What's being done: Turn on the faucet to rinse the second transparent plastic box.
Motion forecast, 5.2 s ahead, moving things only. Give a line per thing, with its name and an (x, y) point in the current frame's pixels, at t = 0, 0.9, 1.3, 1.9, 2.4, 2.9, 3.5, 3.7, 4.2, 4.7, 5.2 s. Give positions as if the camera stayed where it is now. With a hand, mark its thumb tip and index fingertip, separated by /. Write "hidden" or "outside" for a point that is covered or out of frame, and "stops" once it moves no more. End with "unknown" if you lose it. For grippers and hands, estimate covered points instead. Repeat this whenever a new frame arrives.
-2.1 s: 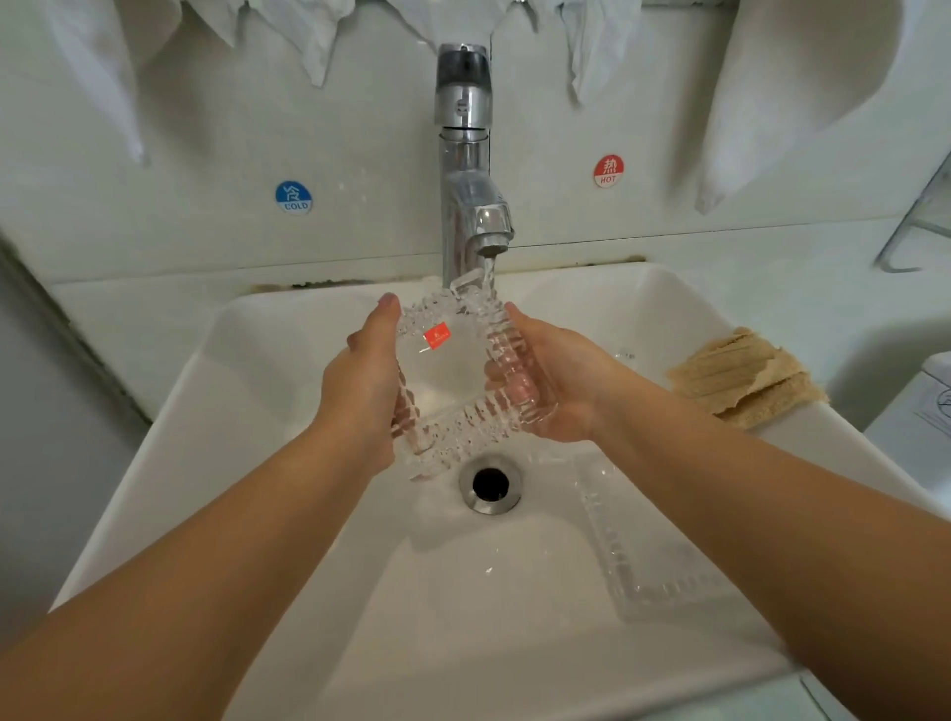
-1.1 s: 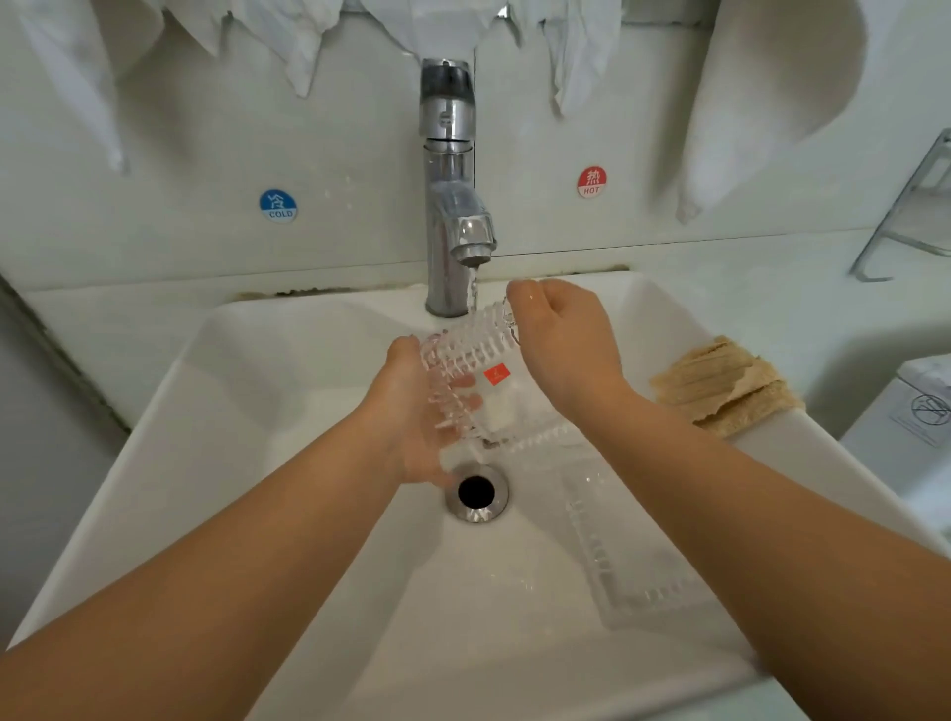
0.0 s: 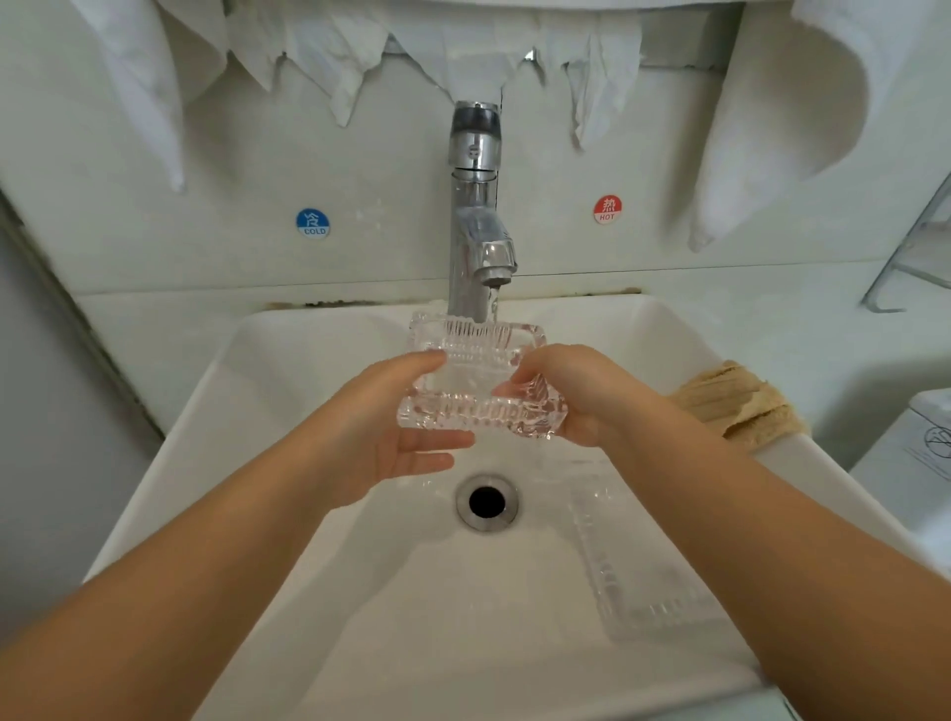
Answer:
clear ribbed square box with red sticker: (478, 376) (471, 390) (465, 402) (464, 392) (463, 371) (456, 364) (438, 347) (434, 344) (473, 343) (533, 331) (617, 362)
left hand: (448, 357)/(445, 360) (357, 387)/(386, 431) (360, 384)/(394, 434) (434, 432)/(429, 429) (422, 363)/(397, 362) (390, 353)/(370, 351) (368, 346)/(359, 330) (361, 348)/(352, 335) (395, 334)/(373, 340) (459, 323)/(429, 325) (568, 341)/(563, 351)
right hand: (516, 384)/(507, 374) (499, 398)/(488, 392) (499, 402)/(494, 399) (490, 400)/(484, 376) (500, 363)/(478, 322) (496, 371)/(501, 378) (560, 234)/(536, 142) (511, 188)/(468, 75) (474, 406)/(487, 323) (568, 327)/(545, 331) (687, 376)/(669, 354)

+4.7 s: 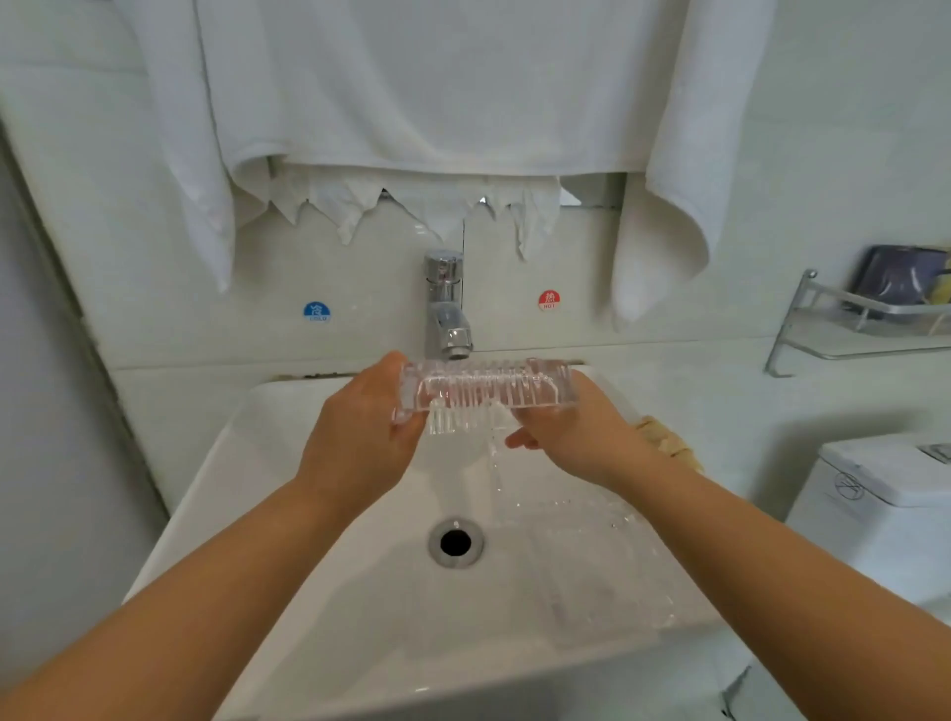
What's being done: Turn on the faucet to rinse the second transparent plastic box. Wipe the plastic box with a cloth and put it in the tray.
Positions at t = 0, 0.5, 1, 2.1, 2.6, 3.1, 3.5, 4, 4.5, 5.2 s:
clear ribbed square box with red sticker: (483, 394) (551, 418) (567, 402) (560, 410) (565, 413) (549, 401) (540, 395) (540, 375) (546, 369) (573, 410)
tan cloth: (667, 446) (667, 446) (666, 453) (613, 359) (623, 366) (623, 381) (611, 405) (614, 395) (620, 390) (641, 376)
left hand: (431, 389)/(409, 391) (514, 403)/(511, 410) (551, 426)/(550, 424) (531, 404)/(533, 414) (541, 404)/(529, 414) (530, 394)/(518, 408) (516, 386)/(518, 405) (527, 371)/(520, 384) (538, 380)/(527, 370) (566, 424)/(564, 415)
right hand: (508, 391)/(490, 394) (602, 428)/(591, 412) (651, 438)/(670, 450) (586, 354)/(597, 352) (593, 358)/(603, 373) (582, 373)/(588, 384) (569, 400)/(562, 397) (563, 400)/(552, 395) (572, 389)/(571, 378) (601, 377)/(606, 368)

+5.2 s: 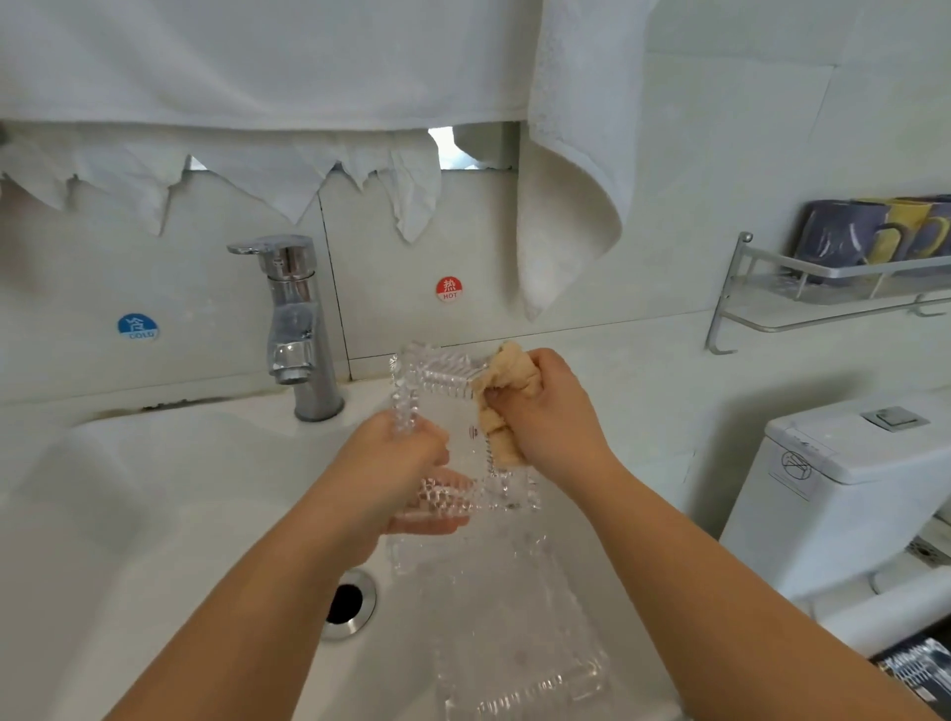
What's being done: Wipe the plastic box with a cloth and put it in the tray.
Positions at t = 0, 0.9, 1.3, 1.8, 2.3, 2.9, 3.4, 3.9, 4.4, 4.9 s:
clear ribbed square box with red sticker: (461, 428) (451, 406) (428, 391) (435, 384) (440, 377) (450, 431) (449, 424) (433, 411) (417, 397) (416, 385)
tan cloth: (505, 398) (503, 396) (488, 423) (484, 426) (484, 429) (504, 402) (501, 396) (486, 405) (469, 438) (463, 435)
left hand: (447, 451)/(448, 437) (433, 437)/(441, 402) (436, 411)/(423, 382) (406, 421)/(422, 368) (440, 427)/(439, 367) (417, 433)/(427, 416) (422, 429)/(432, 402) (429, 418)/(422, 390) (396, 394)/(406, 369) (404, 400)/(410, 363)
right hand: (497, 382)/(503, 370) (486, 359)/(476, 401) (470, 389)/(467, 412) (463, 419)/(446, 414) (458, 408)/(449, 400) (491, 391)/(493, 391) (493, 368)/(495, 415) (478, 375)/(473, 418) (451, 401)/(449, 440) (451, 416)/(433, 425)

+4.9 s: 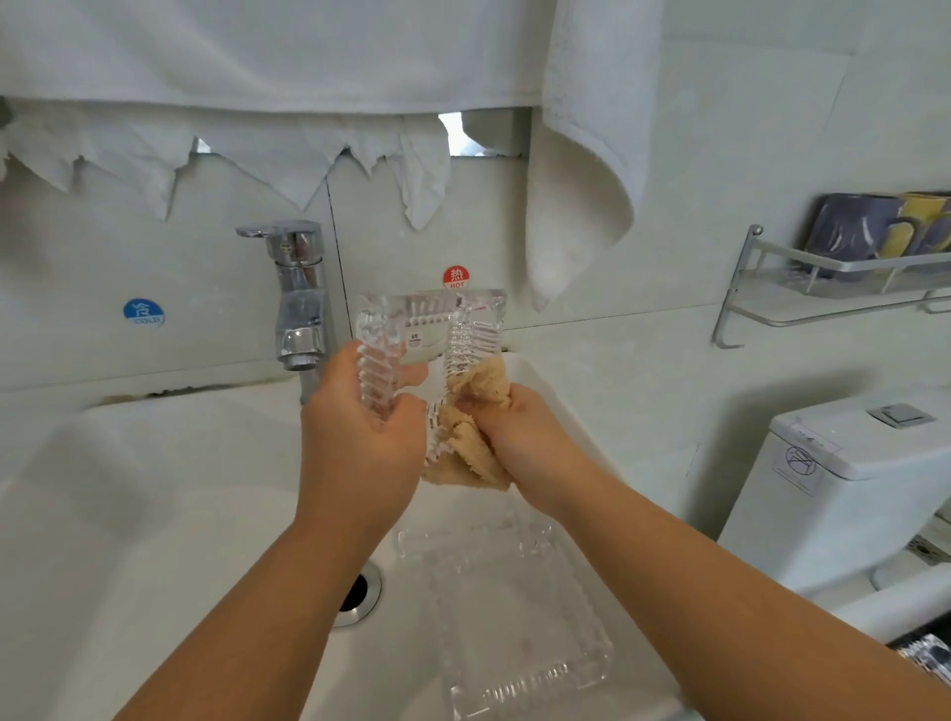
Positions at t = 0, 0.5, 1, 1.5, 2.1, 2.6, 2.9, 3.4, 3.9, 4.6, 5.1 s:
clear ribbed square box with red sticker: (425, 372) (432, 365) (473, 414) (437, 397) (414, 385) (434, 392) (464, 402) (443, 399) (451, 406) (428, 410) (428, 432)
tan cloth: (471, 424) (478, 426) (522, 378) (494, 385) (496, 387) (426, 400) (433, 377) (441, 412) (454, 377) (455, 466) (452, 460)
left hand: (414, 386)/(422, 348) (424, 389)/(418, 346) (452, 418)/(454, 417) (397, 391)/(420, 392) (389, 370)/(405, 381) (400, 358)/(425, 384) (423, 348)/(457, 384) (404, 350)/(430, 402) (417, 361)/(444, 390) (397, 365)/(414, 411) (406, 391)/(431, 426)
right hand: (460, 404)/(442, 412) (452, 393)/(441, 404) (512, 372)/(510, 397) (481, 358)/(492, 408) (483, 352)/(517, 361) (431, 422)/(424, 421) (452, 390)/(430, 373) (447, 437)/(470, 444) (484, 380)/(475, 387) (482, 452)/(450, 476) (458, 484)/(468, 467)

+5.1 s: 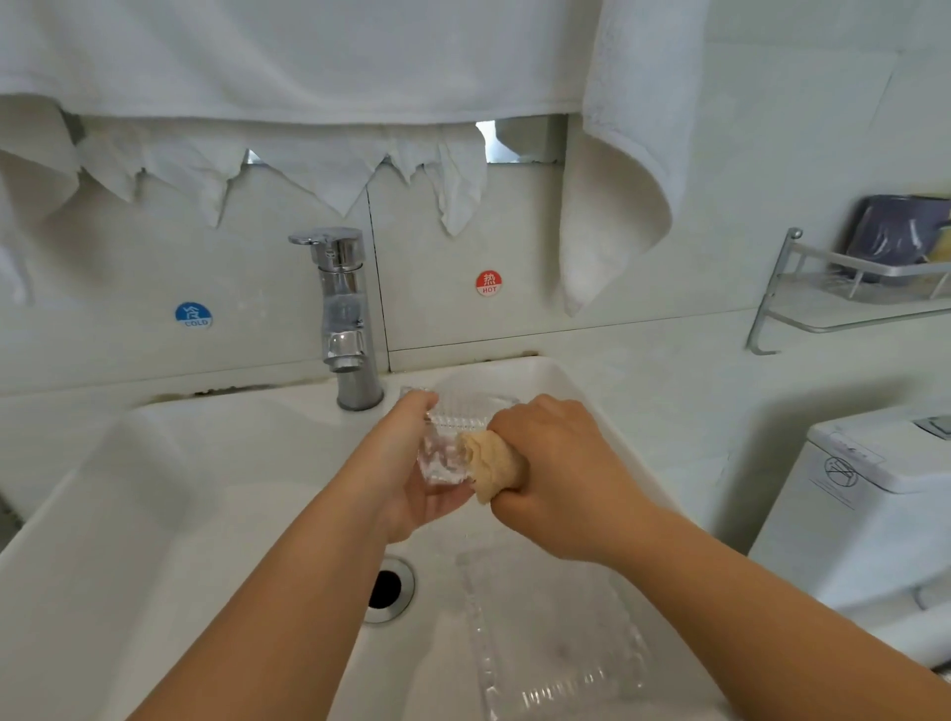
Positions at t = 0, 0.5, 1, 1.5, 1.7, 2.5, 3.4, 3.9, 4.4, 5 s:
clear ribbed square box with red sticker: (464, 434) (479, 420) (482, 422) (486, 425) (476, 421) (497, 450) (505, 465) (508, 468) (506, 471) (496, 451)
tan cloth: (490, 462) (545, 430) (561, 426) (560, 426) (545, 426) (567, 419) (568, 427) (557, 439) (522, 396) (566, 423)
left hand: (443, 394)/(467, 429) (435, 356)/(449, 428) (439, 359)/(463, 426) (462, 355)/(471, 421) (453, 350)/(454, 422) (511, 385)/(446, 434) (553, 441)/(499, 419) (564, 459)/(505, 434) (560, 464)/(507, 430) (534, 412)/(490, 411)
right hand: (496, 486)/(506, 470) (500, 400)/(508, 401) (533, 362)/(508, 380) (556, 343)/(515, 389) (532, 351)/(516, 386) (539, 357)/(541, 376) (523, 361)/(547, 401) (513, 352)/(524, 386) (477, 360)/(503, 381) (505, 375)/(540, 396)

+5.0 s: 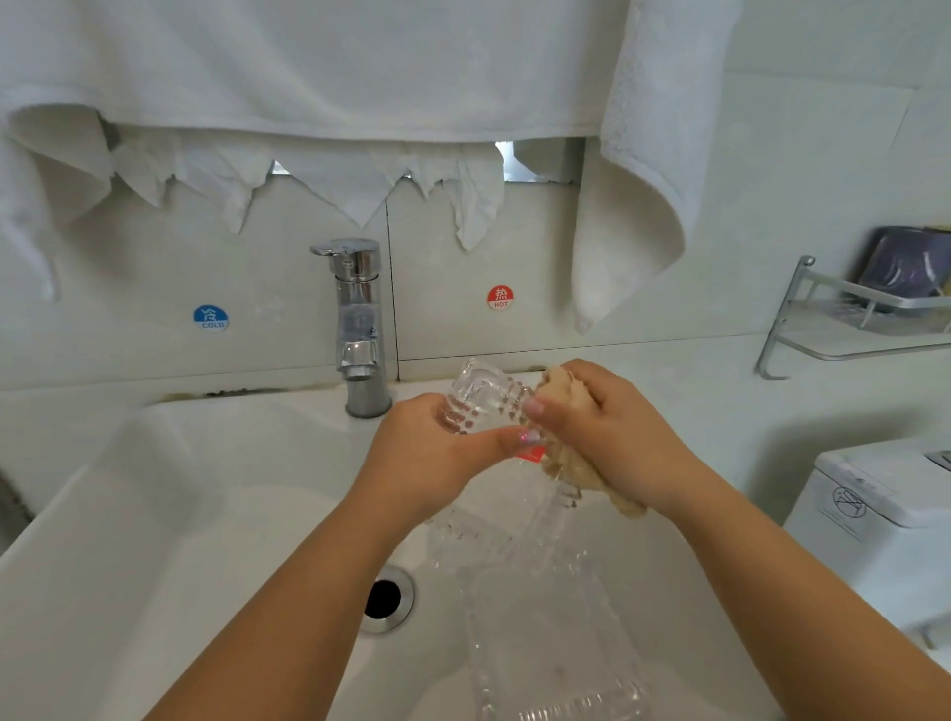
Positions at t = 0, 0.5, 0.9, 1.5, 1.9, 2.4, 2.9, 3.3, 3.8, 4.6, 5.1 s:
clear ribbed square box with red sticker: (502, 467) (511, 451) (512, 406) (521, 441) (548, 457) (549, 462) (556, 472) (541, 475) (525, 389) (542, 450) (536, 440)
tan cloth: (574, 442) (592, 457) (590, 428) (595, 408) (617, 414) (600, 423) (553, 387) (541, 372) (598, 371) (563, 367) (585, 400)
left hand: (542, 430)/(498, 426) (549, 424)/(488, 383) (502, 384)/(498, 406) (513, 401)/(492, 425) (561, 437)/(504, 440) (561, 452)/(514, 457) (567, 461)/(513, 461) (567, 472)/(519, 455) (512, 395)/(494, 401) (543, 416)/(487, 437) (525, 407)/(462, 424)
right hand: (515, 392)/(548, 413) (525, 390)/(566, 426) (584, 337)/(542, 378) (572, 356)/(548, 403) (570, 370)/(555, 391) (568, 339)/(540, 409) (525, 298)/(516, 372) (492, 397)/(518, 382) (583, 318)/(589, 336) (535, 305)/(534, 357) (545, 310)/(524, 363)

